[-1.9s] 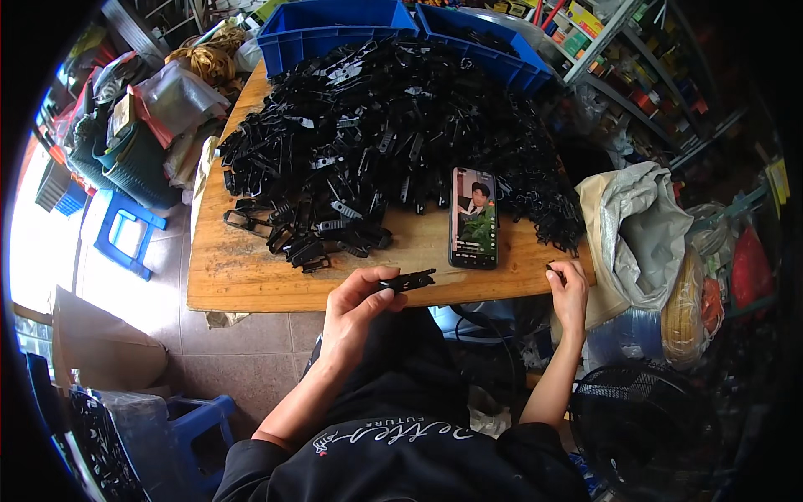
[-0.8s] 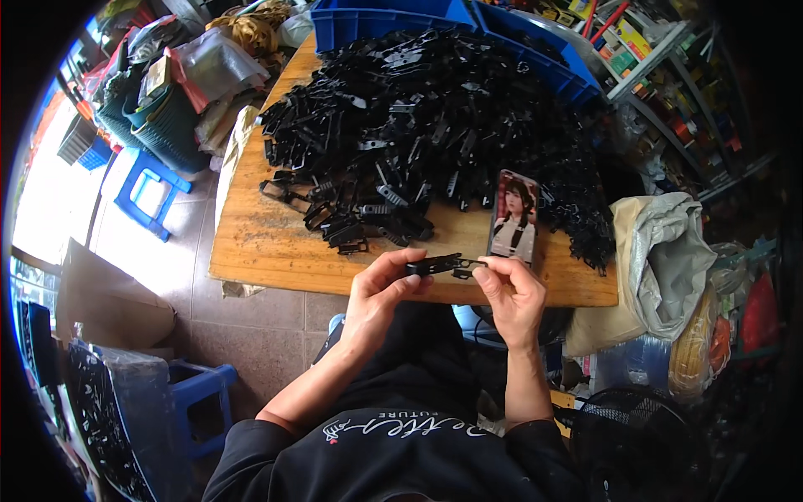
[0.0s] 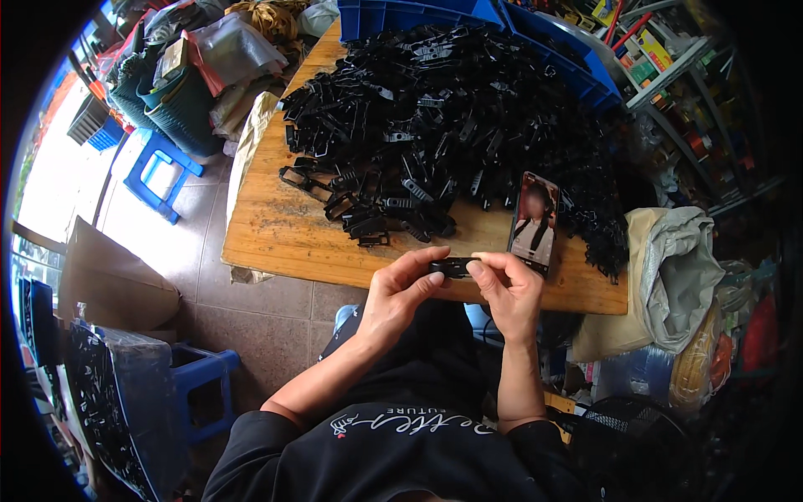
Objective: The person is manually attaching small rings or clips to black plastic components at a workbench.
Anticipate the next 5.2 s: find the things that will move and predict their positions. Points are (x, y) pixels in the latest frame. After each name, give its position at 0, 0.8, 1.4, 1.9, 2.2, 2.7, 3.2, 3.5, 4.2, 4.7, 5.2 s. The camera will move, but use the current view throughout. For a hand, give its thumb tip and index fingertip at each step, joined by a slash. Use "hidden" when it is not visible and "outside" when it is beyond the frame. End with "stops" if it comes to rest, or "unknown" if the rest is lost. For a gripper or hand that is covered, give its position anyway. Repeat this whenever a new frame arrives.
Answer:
black plastic clip body: (452, 267) (380, 255) (391, 255) (402, 253) (422, 264) (424, 265) (388, 254) (338, 237) (424, 277) (419, 277) (404, 267)
black plastic oval frame: hidden (441, 230) (441, 231) (446, 243) (448, 260) (443, 265) hidden hidden hidden hidden hidden
black plastic clip body: hidden hidden hidden hidden hidden hidden hidden hidden (475, 292) (469, 289) (456, 273)
left hand: (438, 275)/(443, 249) (369, 263)/(370, 240) (381, 269)/(383, 242) (394, 270)/(394, 240) (413, 278)/(412, 245) (418, 277)/(414, 243) (369, 254)/(377, 233) (305, 223)/(329, 209) (451, 293)/(449, 275) (443, 294)/(448, 274) (435, 283)/(432, 260)
right hand: (473, 265)/(479, 256) (448, 245)/(461, 225) (449, 235)/(461, 231) (439, 258)/(453, 231) (449, 261)/(465, 263) (429, 272)/(453, 273) (409, 258)/(405, 244) (409, 132)/(406, 117) (558, 270)/(561, 259) (584, 246)/(603, 236) (592, 260)/(595, 255)

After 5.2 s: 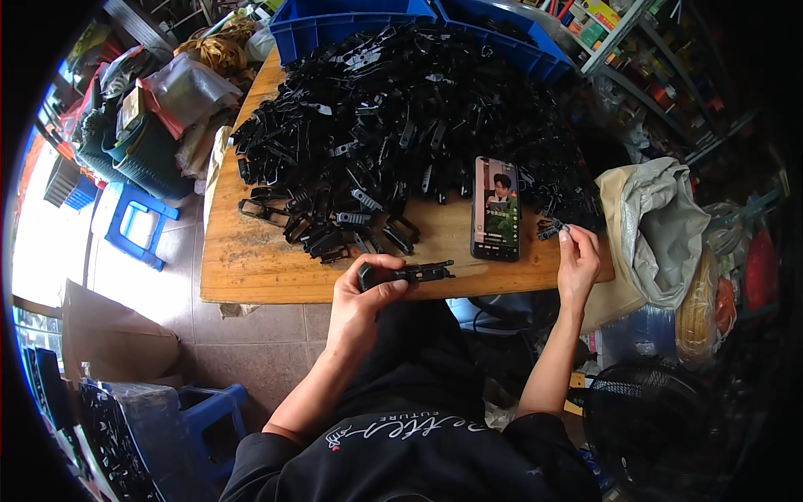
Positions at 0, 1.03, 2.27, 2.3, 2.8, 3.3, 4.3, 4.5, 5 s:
black plastic clip body: (368, 276) (390, 281) (387, 284) (384, 283) (313, 283) (326, 282) (342, 289) (313, 292) (282, 295)
black plastic clip body: (420, 272) (426, 270) (420, 277) (417, 275) (357, 262) (367, 261) (372, 285) (359, 289) (295, 276)
small black spring clip: (551, 228) (450, 261) (437, 271) (432, 271) hidden hidden hidden hidden hidden
black plastic oval frame: (399, 235) (399, 235) (399, 235) (399, 235) (399, 238) (425, 248) (387, 287) (375, 289) hidden
left hand: (401, 286)/(394, 264) (423, 288)/(421, 267) (422, 288)/(417, 263) (419, 289)/(414, 265) (346, 280)/(340, 259) (356, 284)/(351, 254) (374, 291)/(370, 263) (350, 293)/(340, 265) (268, 270)/(279, 250)
right hand: (565, 232)/(567, 226) (456, 270)/(464, 255) (448, 272)/(452, 255) (441, 275)/(448, 251) (401, 245)/(409, 229) (416, 270)/(442, 226) (384, 308)/(398, 266) (381, 305)/(378, 276) (303, 153)/(317, 133)

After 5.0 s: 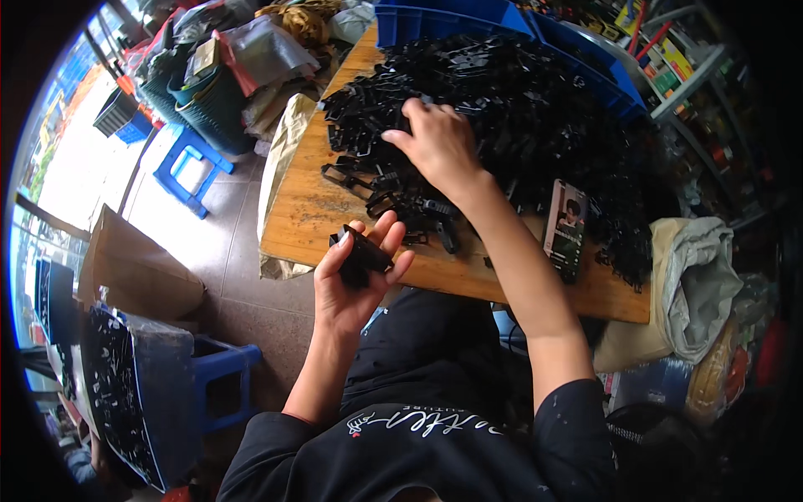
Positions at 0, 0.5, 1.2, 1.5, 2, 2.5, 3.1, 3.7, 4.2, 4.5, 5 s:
black plastic clip body: (351, 266) (380, 272) (395, 276) (392, 276) (391, 277) (399, 281) (432, 279) (421, 263) (423, 273) (379, 259) (409, 266)
black plastic clip body: (369, 250) (399, 270) (411, 273) (407, 272) (407, 274) (414, 276) (448, 277) (437, 255) (441, 268) (396, 251) (428, 261)
black plastic clip body: hidden (428, 289) (450, 284) (451, 282) (449, 284) (457, 287) (492, 289) (479, 258) (471, 274) (440, 250) (461, 265)
small black spring clip: (500, 259) (500, 259) (498, 257) (496, 254) (503, 253) (501, 257) (497, 260) (538, 265) (483, 273) hidden hidden
small black spring clip: hidden (495, 257) (487, 256) (490, 250) (493, 247) (487, 256) (486, 259) (524, 262) (490, 258) stops
black plastic oval frame: (476, 229) (476, 229) (476, 229) (476, 229) (476, 229) (476, 229) (476, 229) (476, 229) (476, 229) (476, 230) (486, 267)
left hand: (343, 238)/(357, 221) (402, 284)/(415, 265) (436, 293)/(428, 267) (437, 292)/(426, 264) (436, 292)/(425, 265) (444, 295)/(434, 273) (474, 296)/(467, 271) (465, 270)/(457, 250) (466, 287)/(462, 264) (421, 266)/(418, 245) (451, 280)/(451, 253)
right hand: (394, 135)/(411, 119) (430, 302)/(445, 273) (499, 270)/(505, 257) (497, 267)/(504, 259) (501, 264)/(510, 255) (510, 252)/(515, 249) (507, 247)/(507, 251) (545, 259)/(546, 258) (492, 271)/(505, 250) (480, 239)/(488, 223) (482, 282)/(499, 254)

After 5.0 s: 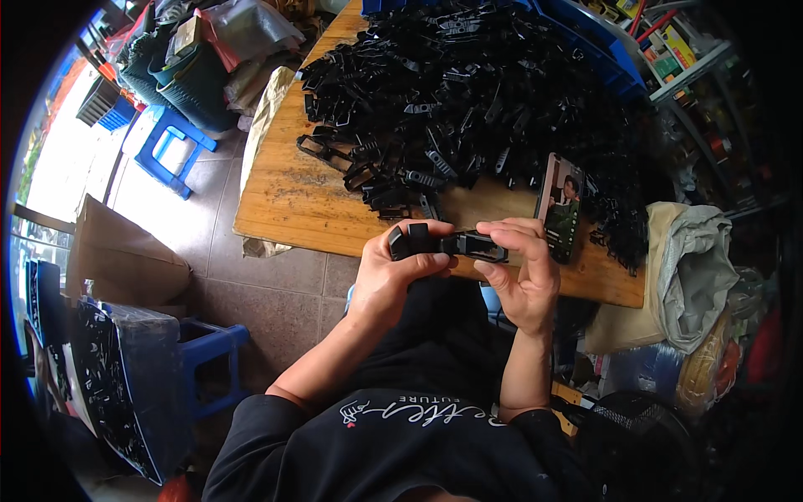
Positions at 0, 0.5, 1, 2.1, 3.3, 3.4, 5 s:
black plastic clip body: (398, 242) (408, 253) (380, 258) (616, 17) hidden hidden hidden
black plastic clip body: (418, 237) (426, 245) (400, 257) (619, 20) hidden hidden hidden
black plastic clip body: (454, 243) (460, 252) (449, 275) (617, 22) hidden hidden hidden
black plastic oval frame: (482, 247) (476, 257) (470, 284) hidden hidden hidden hidden
black electric fan: (637, 449) (637, 449) (637, 449) (637, 449) (637, 449) (649, 464) (674, 427)
left hand: (443, 259)/(444, 229) (453, 265)/(449, 236) (436, 276)/(423, 239) (446, 184)/(432, 128) (440, 198)/(458, 185) (433, 214)/(449, 203) (370, 49)/(390, 36)
right hand: (477, 263)/(497, 234) (466, 276)/(482, 246) (455, 295)/(452, 265) (634, 16)/(619, 13) (603, 406)/(597, 394) (612, 394)/(605, 381) (591, 302)/(592, 296)

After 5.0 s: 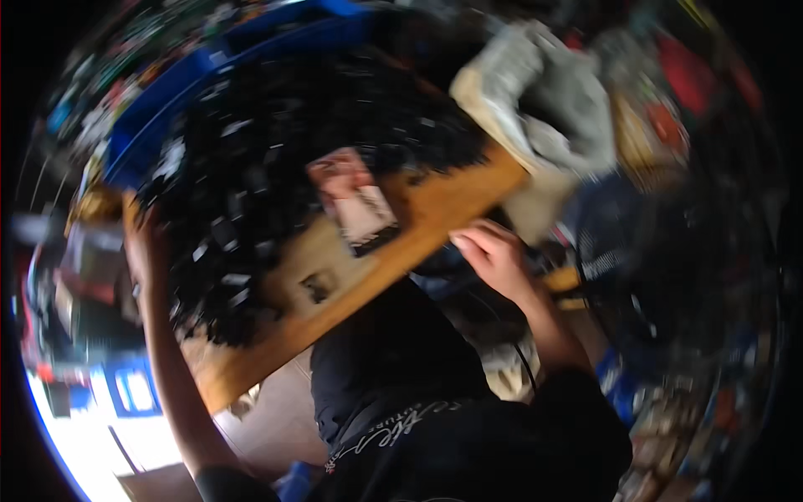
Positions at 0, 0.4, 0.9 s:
left hand: (161, 218)/(164, 195) (162, 225)/(145, 198) (251, 325)/(220, 289)
right hand: (472, 239)/(468, 233) (482, 249)/(478, 246) (313, 298)/(325, 281)

